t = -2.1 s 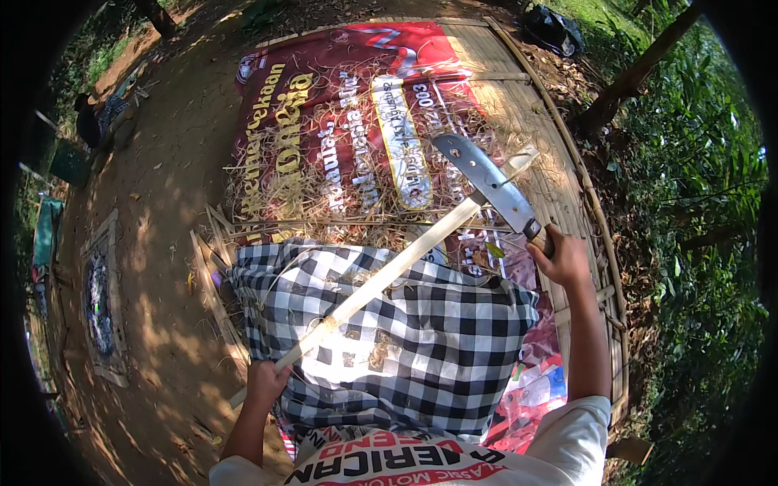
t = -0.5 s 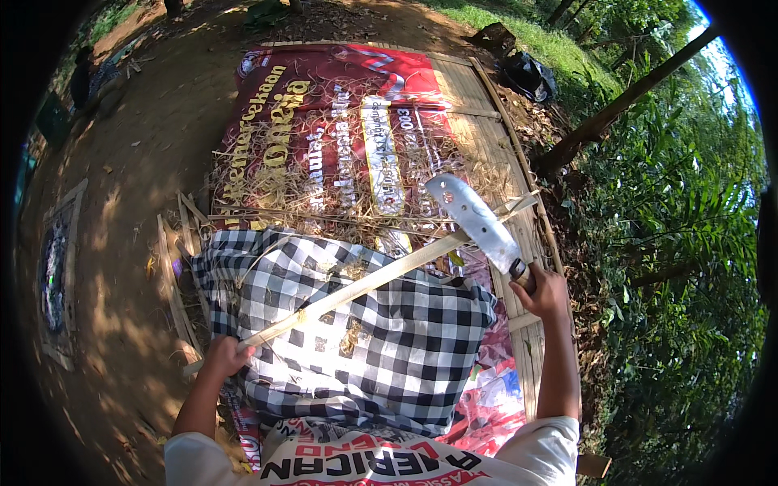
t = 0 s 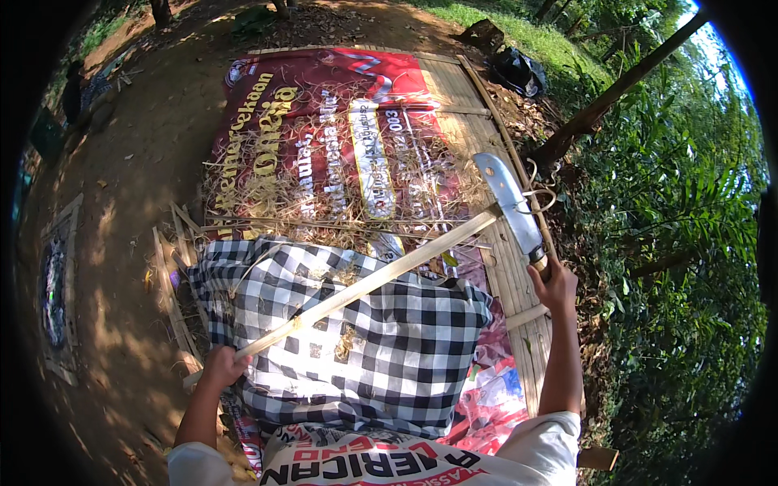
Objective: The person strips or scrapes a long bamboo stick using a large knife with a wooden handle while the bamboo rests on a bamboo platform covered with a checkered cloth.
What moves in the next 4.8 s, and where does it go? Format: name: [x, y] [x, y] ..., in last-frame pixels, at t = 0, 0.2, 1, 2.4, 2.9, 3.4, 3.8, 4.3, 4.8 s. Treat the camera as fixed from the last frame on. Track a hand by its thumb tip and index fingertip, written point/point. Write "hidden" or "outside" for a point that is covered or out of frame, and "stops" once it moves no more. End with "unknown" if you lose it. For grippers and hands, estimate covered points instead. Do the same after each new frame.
large knife with wooden handle: [517, 213] [588, 236] [304, 295] [276, 299] [306, 306] [343, 299] [312, 297] [338, 291] [396, 240]
long bamboo strip: [371, 282] [377, 247] [338, 279] [330, 272] [337, 293] [328, 306] [334, 277] [337, 288] [338, 289]
left hand: [252, 359]/[231, 366] [256, 354]/[239, 363] [259, 367]/[255, 380] [259, 366]/[252, 375] [265, 366]/[257, 372] stops
right hand: [527, 268]/[544, 264] [576, 278]/[581, 280] [344, 346]/[366, 326] [315, 329]/[337, 309] [348, 327]/[365, 303] [388, 324]/[402, 301] [348, 330]/[373, 309] [382, 316]/[395, 291] [422, 284]/[437, 274]

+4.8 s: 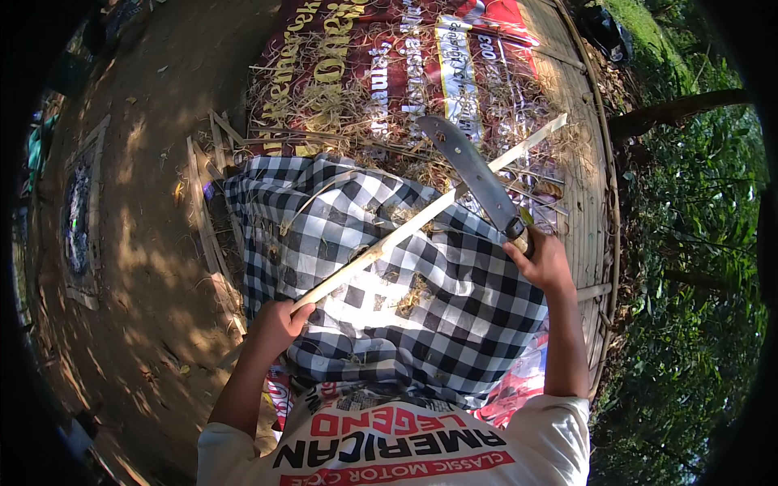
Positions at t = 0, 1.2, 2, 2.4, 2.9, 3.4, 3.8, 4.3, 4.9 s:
large knife with wooden handle: [485, 187] [420, 219] [426, 216] [489, 167] [512, 170] [535, 169] [453, 218] [458, 204] [547, 168]
long bamboo strip: [407, 230] [400, 221] [408, 215] [412, 211] [415, 216] [417, 215] [406, 208] [411, 209] [408, 189]
left hand: [313, 306]/[294, 319] [301, 311]/[283, 323] [303, 310]/[285, 318] [304, 309]/[286, 318] [303, 303]/[282, 313] [300, 304]/[281, 311] [288, 307]/[275, 314] [292, 305]/[276, 313] [295, 303]/[283, 313]
right hand: [507, 246]/[521, 236] [465, 262]/[485, 245] [471, 259]/[497, 239] [506, 223]/[529, 215] [529, 218]/[548, 219] [545, 217]/[559, 218] [488, 255]/[512, 236] [486, 259]/[510, 242] [549, 223]/[556, 234]

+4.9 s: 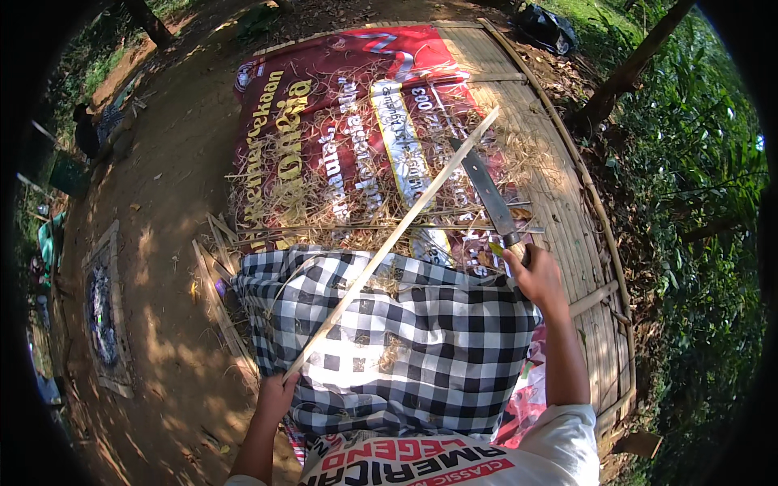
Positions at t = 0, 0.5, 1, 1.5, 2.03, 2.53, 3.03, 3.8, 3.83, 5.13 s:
large knife with wooden handle: [491, 200] [518, 211] [384, 277] [370, 292] [365, 294] [411, 250] [498, 193] [600, 215] [599, 218] [473, 203]
long bamboo strip: [378, 258] [381, 273] [376, 286] [369, 299] [376, 287] [387, 283] [388, 287] [362, 246] [363, 249] [380, 277]
right hand: [506, 252]/[522, 259] [514, 251]/[519, 258] [415, 344]/[433, 330] [416, 332]/[434, 304] [416, 326]/[436, 302] [453, 291]/[468, 273] [517, 241]/[534, 236] [586, 249]/[587, 257] [583, 254]/[584, 261] [468, 271]/[479, 258]

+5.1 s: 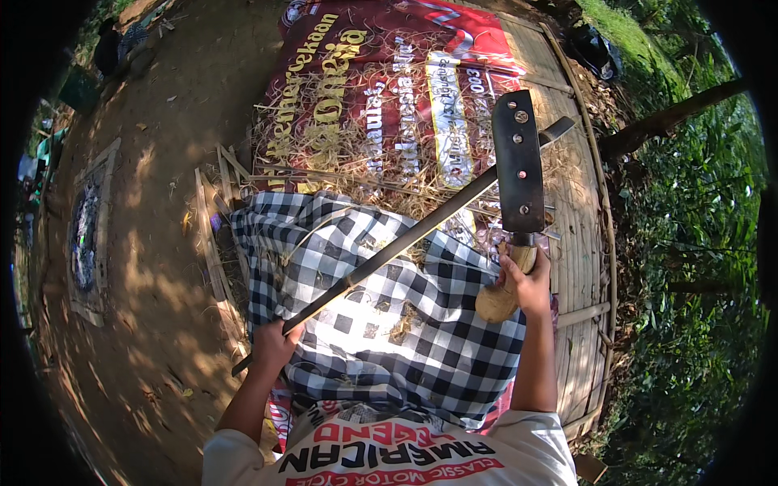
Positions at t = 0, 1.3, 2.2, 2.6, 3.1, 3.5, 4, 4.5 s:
large knife with wooden handle: [520, 194] [527, 225] [520, 220] [423, 248] [456, 247] [475, 253] [481, 236] [408, 271]
long bamboo strip: [401, 243] [409, 261] [407, 256] [410, 247] [407, 259] [403, 252] [406, 251] [393, 266]
right hand: [501, 257]/[512, 247] [518, 286]/[522, 279] [502, 289]/[505, 284] [448, 321]/[449, 308] [458, 320]/[462, 311] [462, 321]/[467, 312] [461, 313]/[465, 303] [431, 340]/[433, 327]

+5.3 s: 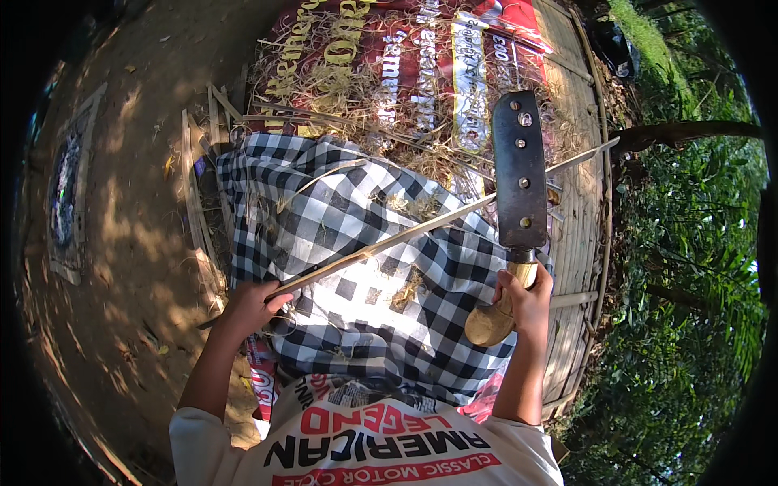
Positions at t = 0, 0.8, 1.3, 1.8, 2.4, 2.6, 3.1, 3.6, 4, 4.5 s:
large knife with wooden handle: [521, 204] [546, 207] [501, 219] [502, 218] [468, 230] [514, 213] [422, 242] [382, 250] [504, 229] [535, 210]
long bamboo strip: [404, 236] [415, 228] [407, 220] [397, 234] [393, 232] [404, 229] [390, 230] [399, 223] [394, 244] [418, 205]
left hand: [292, 297]/[277, 295] [285, 292]/[272, 286] [286, 293]/[272, 286] [287, 292]/[275, 281] [287, 293]/[273, 280] [290, 292]/[276, 282] [286, 292]/[275, 282] [286, 292]/[276, 280] [270, 287]/[261, 285] [280, 270]/[267, 268]
right hand: [500, 271]/[508, 268] [525, 269]/[532, 264] [494, 284]/[499, 275] [489, 286]/[495, 276] [472, 300]/[478, 288] [483, 289]/[487, 277] [437, 312]/[440, 296] [416, 324]/[418, 303] [478, 291]/[486, 284] [507, 270]/[515, 260]

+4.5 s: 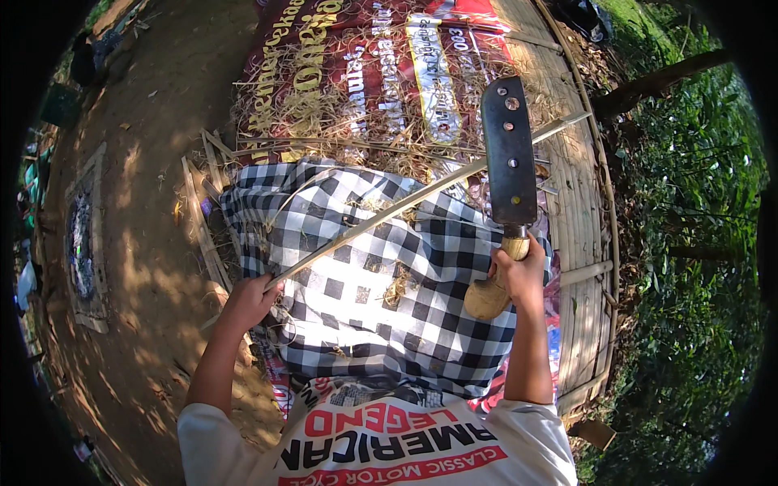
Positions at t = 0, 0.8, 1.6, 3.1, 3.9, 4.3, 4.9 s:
large knife with wooden handle: [512, 185] [506, 181] [447, 206] [393, 234] [372, 252] [470, 206] [496, 189]
long bamboo strip: [401, 205] [401, 206] [392, 213] [385, 215] [378, 215] [389, 218] [394, 214]
left hand: [281, 285]/[270, 285] [283, 283]/[269, 294] [284, 284]/[268, 296] [292, 285]/[271, 303] stops
right hand: [496, 251]/[502, 240] [488, 257]/[493, 243] [460, 278]/[464, 263] [422, 302]/[421, 281] [417, 319]/[417, 303] [466, 279]/[471, 266] [480, 252]/[486, 243]

